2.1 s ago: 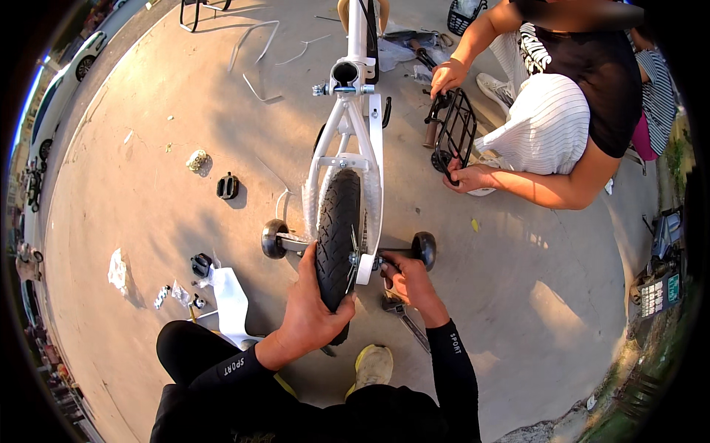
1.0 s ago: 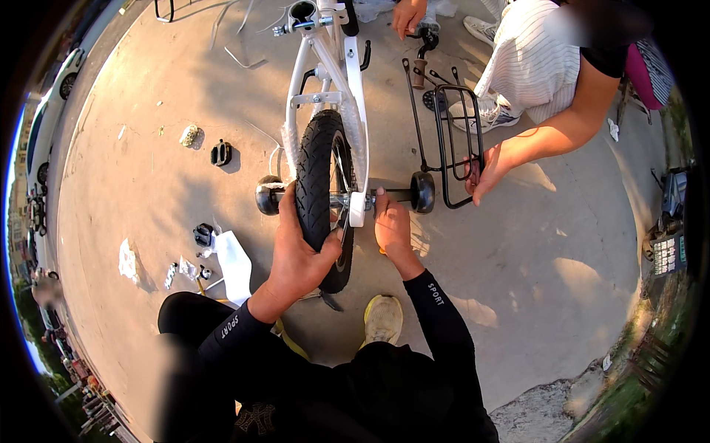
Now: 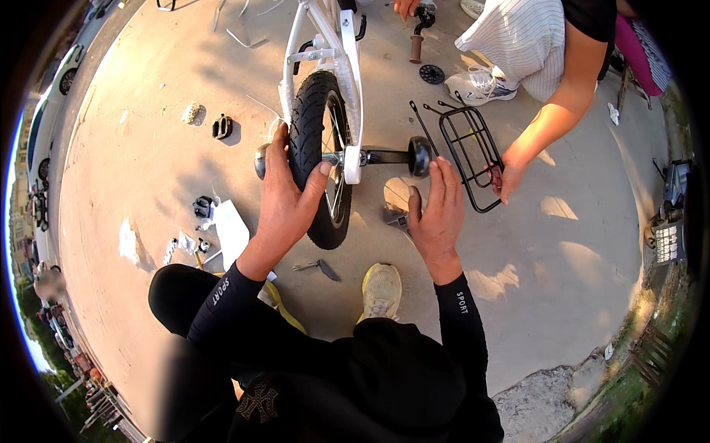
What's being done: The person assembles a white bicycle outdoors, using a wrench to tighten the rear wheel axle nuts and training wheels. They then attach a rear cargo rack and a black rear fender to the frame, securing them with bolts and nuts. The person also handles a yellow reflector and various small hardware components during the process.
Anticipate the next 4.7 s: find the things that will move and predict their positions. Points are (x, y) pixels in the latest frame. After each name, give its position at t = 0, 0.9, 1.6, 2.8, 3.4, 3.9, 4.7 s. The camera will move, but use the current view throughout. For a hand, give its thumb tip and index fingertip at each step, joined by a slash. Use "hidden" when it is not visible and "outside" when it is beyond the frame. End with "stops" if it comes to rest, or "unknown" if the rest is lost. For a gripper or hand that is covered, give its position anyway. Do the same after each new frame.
black metal cargo rack: (470, 153) (476, 210) (413, 187) (74, 196) (126, 280) (132, 277) (127, 285)
left hand: (324, 163)/(286, 126) (393, 234)/(389, 233) (358, 274)/(312, 249) (65, 168)/(71, 181) (161, 283)/(154, 281) (175, 291)/(172, 297) (176, 313)/(193, 337)
right hand: (412, 191)/(430, 165) (440, 274)/(471, 256) (416, 296)/(458, 259) (74, 111)/(111, 162) (165, 272)/(207, 286) (172, 280)/(201, 289) (168, 300)/(195, 301)

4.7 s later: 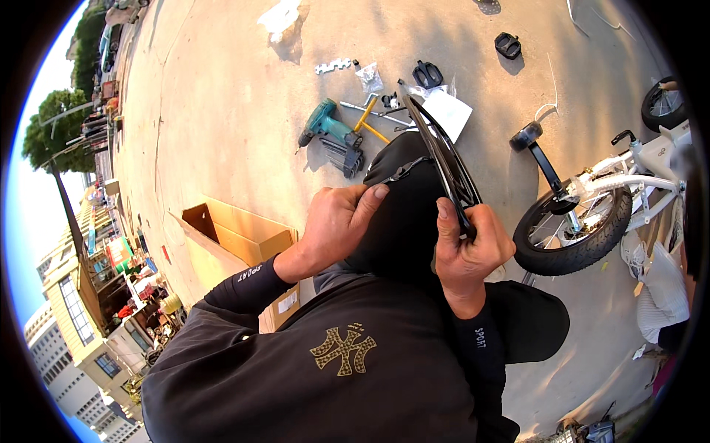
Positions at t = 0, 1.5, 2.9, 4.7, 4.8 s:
black metal cargo rack: (442, 166) (468, 251) (459, 293) (442, 297) (447, 275)
left hand: (381, 186)/(362, 212) (382, 203)/(473, 205) (427, 322)/(453, 323) (433, 314)/(462, 307) (436, 300)/(466, 282)
right hand: (430, 197)/(462, 230) (493, 264)/(483, 260) (537, 214)/(539, 235) (522, 179)/(520, 190) (541, 155)/(541, 165)

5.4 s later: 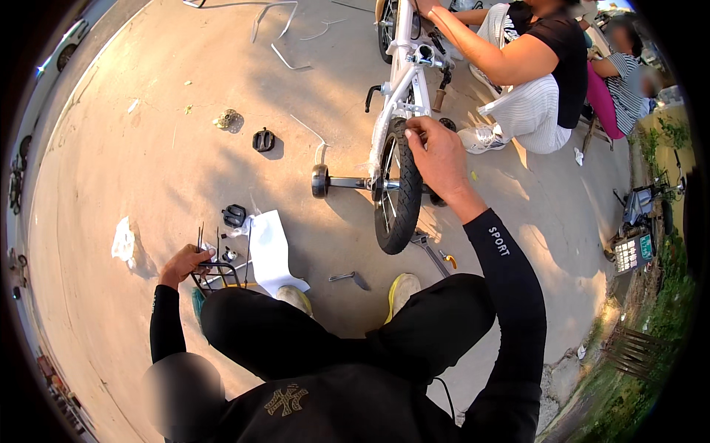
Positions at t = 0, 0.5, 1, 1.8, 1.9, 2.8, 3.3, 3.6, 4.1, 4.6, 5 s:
left hand: (211, 245)/(207, 260) (194, 258)/(187, 250) (367, 98)/(357, 97) (394, 105)/(396, 115) (399, 106)/(399, 114) (419, 101)/(415, 117) stops
right hand: (409, 135)/(411, 129) (404, 115)/(401, 102) (399, 110)/(398, 109) (405, 124)/(407, 120) (407, 124)/(409, 120) (418, 124)/(426, 115) (416, 123)/(425, 113) (417, 122)/(426, 113) (415, 126)/(426, 115) (412, 119)/(422, 115) (413, 120)/(424, 116)

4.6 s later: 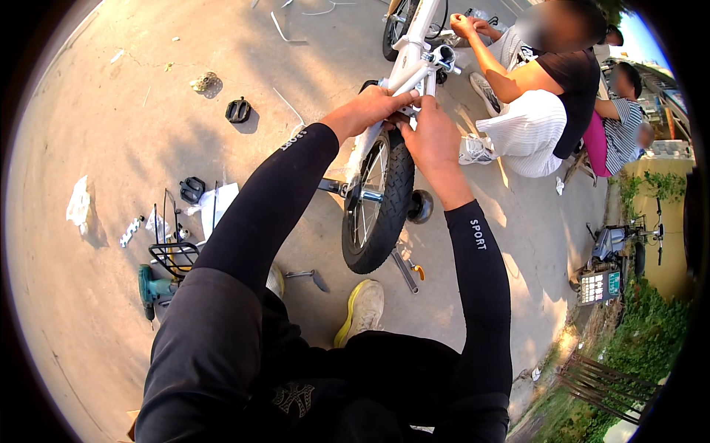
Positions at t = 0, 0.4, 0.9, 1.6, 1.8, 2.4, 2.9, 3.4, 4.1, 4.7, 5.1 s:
white children's bicycle: (410, 83) (409, 83) (407, 82) (408, 81) (410, 82) (413, 81) (411, 86) (404, 93) (397, 115) (403, 91) (409, 87)
right hand: (408, 112)/(420, 110) (408, 114)/(421, 112) (415, 117)/(423, 115) (414, 116)/(418, 103) (415, 116)/(415, 99) (412, 116)/(413, 110) (416, 112)/(418, 108) (415, 106)/(418, 104) (414, 98)/(422, 103) (414, 98)/(416, 94) (428, 102)/(427, 99)

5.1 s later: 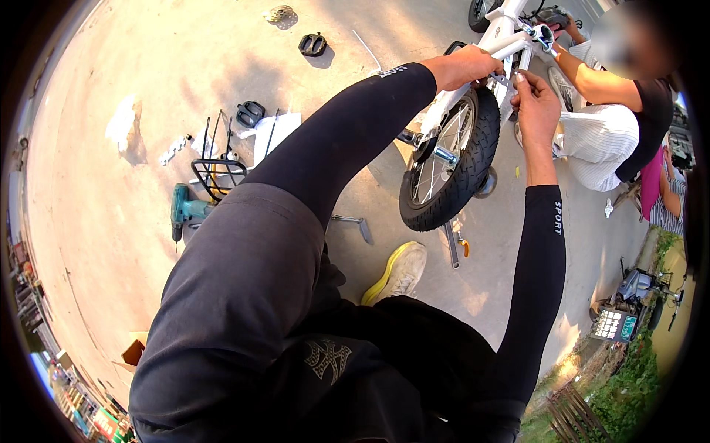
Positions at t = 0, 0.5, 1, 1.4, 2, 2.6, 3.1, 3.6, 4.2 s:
white children's bicycle: (501, 58) (496, 62) (494, 63) (488, 59) (493, 61) (486, 72) (473, 70) (476, 73) (497, 65)
black plastic rear fender: hidden hidden (606, 181) (606, 181) (574, 165) (589, 117) (569, 146) (605, 122) (613, 134)
small silver bolt: (517, 73) (520, 196) (467, 212) (484, 216) (484, 216) (484, 216) (484, 216) (484, 216) hidden
left hand: (503, 69)/(501, 78) (488, 62)/(489, 71) (475, 54)/(476, 64) (472, 56)/(475, 57) (477, 65)/(479, 65) (466, 76)/(469, 75) (458, 71)/(452, 79) (464, 76)/(459, 83) (477, 71)/(478, 86)
right hand: (519, 77)/(517, 74) (516, 196)/(516, 193) (464, 213)/(465, 211) (520, 217)/(529, 210) (542, 159)/(523, 153) (532, 182)/(545, 124) (542, 207)/(562, 146) (551, 160)/(564, 132) (574, 165)/(546, 149)

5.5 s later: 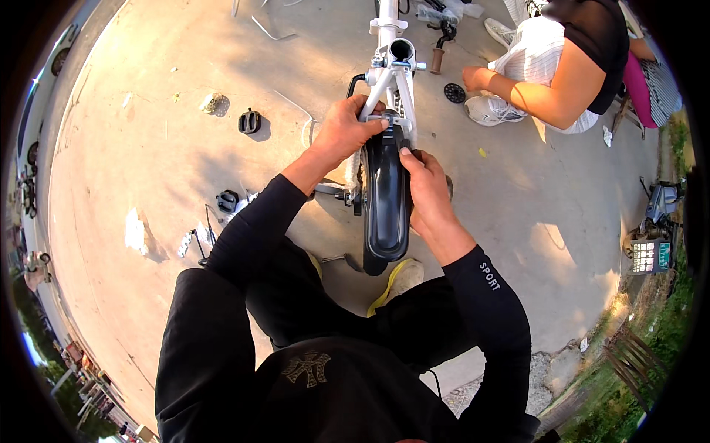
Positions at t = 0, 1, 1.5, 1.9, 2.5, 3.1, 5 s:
white children's bicycle: (388, 89) (387, 87) (389, 86) (393, 86) (400, 117) (383, 117) (355, 117)
black plastic rear fender: (386, 188) (377, 188) (380, 183) (389, 194) (402, 227) (373, 224) (378, 175)
left hand: (386, 122)/(380, 111) (382, 120)/(373, 107) (383, 123)/(373, 109) (392, 127)/(381, 112) (402, 169)/(397, 154) (372, 160)/(367, 142) (197, 148)/(197, 142)
right hand: (405, 146)/(401, 152) (383, 179)/(411, 157) (390, 179)/(415, 156) (406, 139)/(412, 114) (418, 168)/(409, 157) (385, 163)/(384, 160) (374, 94)/(375, 89)

